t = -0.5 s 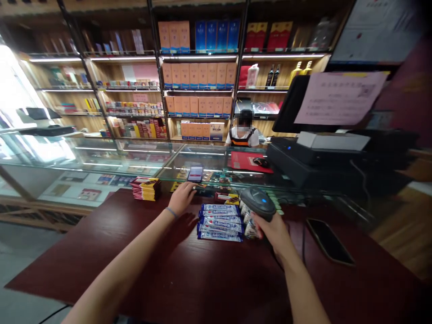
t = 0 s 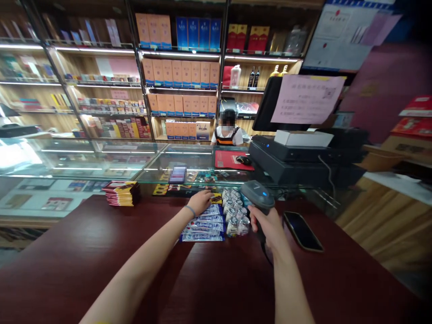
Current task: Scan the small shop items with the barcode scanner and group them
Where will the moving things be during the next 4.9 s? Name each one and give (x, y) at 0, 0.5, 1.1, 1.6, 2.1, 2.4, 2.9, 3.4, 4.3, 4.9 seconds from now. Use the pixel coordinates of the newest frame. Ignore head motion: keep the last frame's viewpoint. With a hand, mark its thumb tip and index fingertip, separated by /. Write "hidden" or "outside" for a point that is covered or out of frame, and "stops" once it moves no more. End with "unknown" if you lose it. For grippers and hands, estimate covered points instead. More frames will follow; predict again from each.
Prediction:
dark gray barcode scanner: (259, 195) (255, 196) (223, 206) (191, 230) (193, 227) (195, 226) (196, 225) (196, 225) (216, 209) (250, 198)
yellow and red snack packet: (213, 195) (212, 196) (154, 199) (152, 201) (151, 200) (121, 189) (121, 184) (124, 186) (120, 183) (120, 183)
left hand: (211, 202)/(216, 197) (208, 199)/(212, 198) (152, 203)/(150, 203) (149, 205)/(148, 204) (148, 204)/(147, 206) (119, 195)/(118, 196) (108, 190)/(116, 181) (118, 194)/(127, 186) (140, 191)/(142, 182) (202, 199)/(208, 190)
right hand: (247, 204)/(252, 211) (244, 205)/(249, 210) (212, 218)/(217, 219) (192, 244)/(188, 224) (193, 241)/(192, 221) (193, 239)/(192, 220) (192, 236)/(194, 220) (192, 236)/(193, 220) (207, 221)/(213, 217) (239, 207)/(246, 217)

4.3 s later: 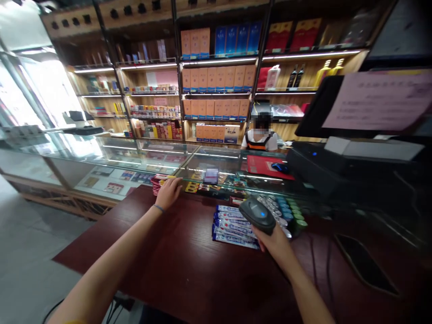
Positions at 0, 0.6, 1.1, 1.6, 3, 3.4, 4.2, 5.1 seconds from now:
dark gray barcode scanner: (258, 215) (299, 210) (300, 210) (301, 210) (227, 234) (229, 232) (235, 227) (238, 226)
yellow and red snack packet: (243, 202) (243, 202) (245, 202) (245, 203) (187, 198) (186, 198) (165, 176) (166, 177)
left hand: (181, 187)/(183, 179) (237, 203)/(243, 195) (241, 208)/(246, 203) (241, 204)/(243, 204) (188, 201)/(184, 198) (187, 201)/(184, 200) (161, 179)/(165, 173) (167, 187)/(171, 178)
right hand: (248, 225)/(253, 222) (284, 217)/(292, 230) (287, 217)/(292, 226) (287, 216)/(294, 229) (229, 248)/(224, 228) (229, 246)/(227, 228) (232, 237)/(232, 221) (233, 235)/(235, 221)

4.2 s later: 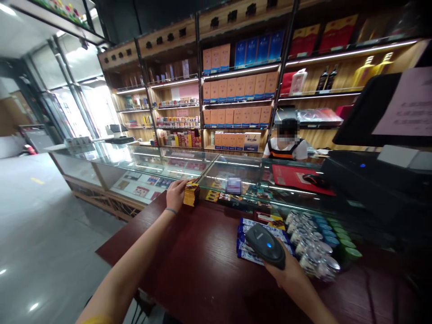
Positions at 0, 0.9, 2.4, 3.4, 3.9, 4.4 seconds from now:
dark gray barcode scanner: (266, 245) (268, 244) (345, 234) (258, 252) (261, 250) (266, 248)
blue and white stick packet: (264, 224) (264, 224) (269, 228) (221, 213) (221, 213) (187, 206)
left hand: (186, 187)/(190, 181) (190, 195)/(194, 185) (269, 234)/(272, 232) (218, 213)/(218, 212) (219, 210)/(219, 209) (185, 211)/(191, 206)
right hand: (263, 256)/(262, 238) (263, 254)/(264, 238) (327, 244)/(336, 260) (260, 269)/(255, 243) (261, 265)/(260, 242) (264, 261)/(261, 241)

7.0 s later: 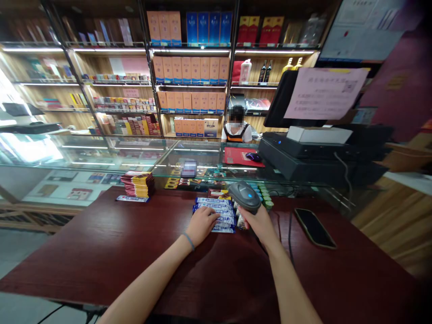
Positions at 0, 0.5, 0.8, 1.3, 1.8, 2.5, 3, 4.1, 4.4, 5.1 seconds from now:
dark gray barcode scanner: (244, 196) (237, 198) (212, 214) (209, 219) (212, 216) (214, 217) (214, 217) (240, 198) (243, 197) (228, 203)
blue and white stick packet: (215, 210) (181, 198) (173, 200) (173, 200) (150, 184) (128, 207) (125, 203) stops
blue and white stick packet: hidden hidden hidden hidden hidden hidden hidden (217, 210) (217, 210) (179, 205)
left hand: (217, 221)/(221, 216) (181, 198)/(184, 195) (173, 198)/(177, 197) (175, 198)/(177, 197) (154, 193)/(153, 188) (124, 210)/(130, 207) (131, 209)/(134, 202) (211, 215)/(215, 207) (218, 215)/(221, 211) (178, 195)/(181, 194)
right hand: (235, 205)/(240, 207) (229, 208)/(235, 204) (212, 225)/(213, 207) (208, 231)/(208, 215) (212, 228)/(210, 211) (212, 226)/(212, 211) (212, 226)/(213, 211) (231, 206)/(237, 207) (232, 205)/(239, 197) (222, 213)/(226, 201)

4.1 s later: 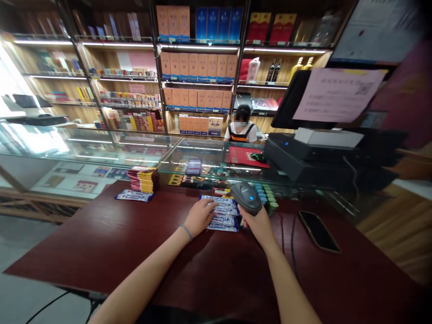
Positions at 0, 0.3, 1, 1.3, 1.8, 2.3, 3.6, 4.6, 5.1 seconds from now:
dark gray barcode scanner: (246, 197) (249, 197) (234, 202) (217, 213) (216, 215) (220, 213) (222, 211) (248, 197) (246, 197)
blue and white stick packet: (221, 209) (221, 208) (185, 201) (183, 207) (182, 204) (165, 191) (131, 202) (126, 202) (126, 202)
left hand: (216, 213)/(219, 205) (222, 214)/(225, 210) (184, 191)/(186, 191) (181, 196)/(186, 197) (183, 199)/(185, 195) (164, 200)/(165, 190) (130, 204)/(137, 200) (222, 225)/(227, 215) (217, 216)/(222, 213)
right hand: (237, 205)/(243, 206) (239, 204)/(245, 196) (227, 211)/(232, 200) (217, 226)/(217, 209) (217, 228)/(216, 210) (218, 222)/(219, 206) (219, 221)/(221, 207) (239, 205)/(242, 201) (238, 207)/(243, 208)

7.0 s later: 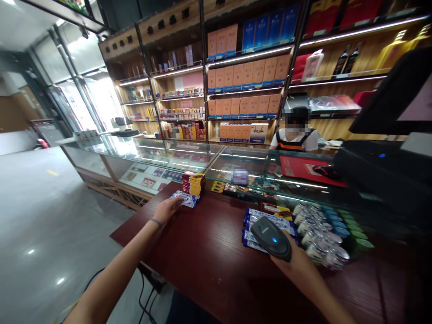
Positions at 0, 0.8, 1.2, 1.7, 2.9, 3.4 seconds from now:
dark gray barcode scanner: (271, 238) (274, 237) (284, 232) (317, 226) (278, 236) (279, 235)
blue and white stick packet: hidden hidden (272, 234) (272, 234) (242, 210) (244, 210)
left hand: (181, 205)/(183, 200) (177, 206)/(184, 204) (194, 207)/(198, 200) (260, 237)/(266, 228) (237, 206)/(241, 208) (239, 207)/(242, 208)
right hand: (273, 250)/(270, 229) (272, 249)/(271, 231) (280, 242)/(280, 226) (305, 234)/(307, 228) (280, 252)/(278, 229) (280, 251)/(277, 229)

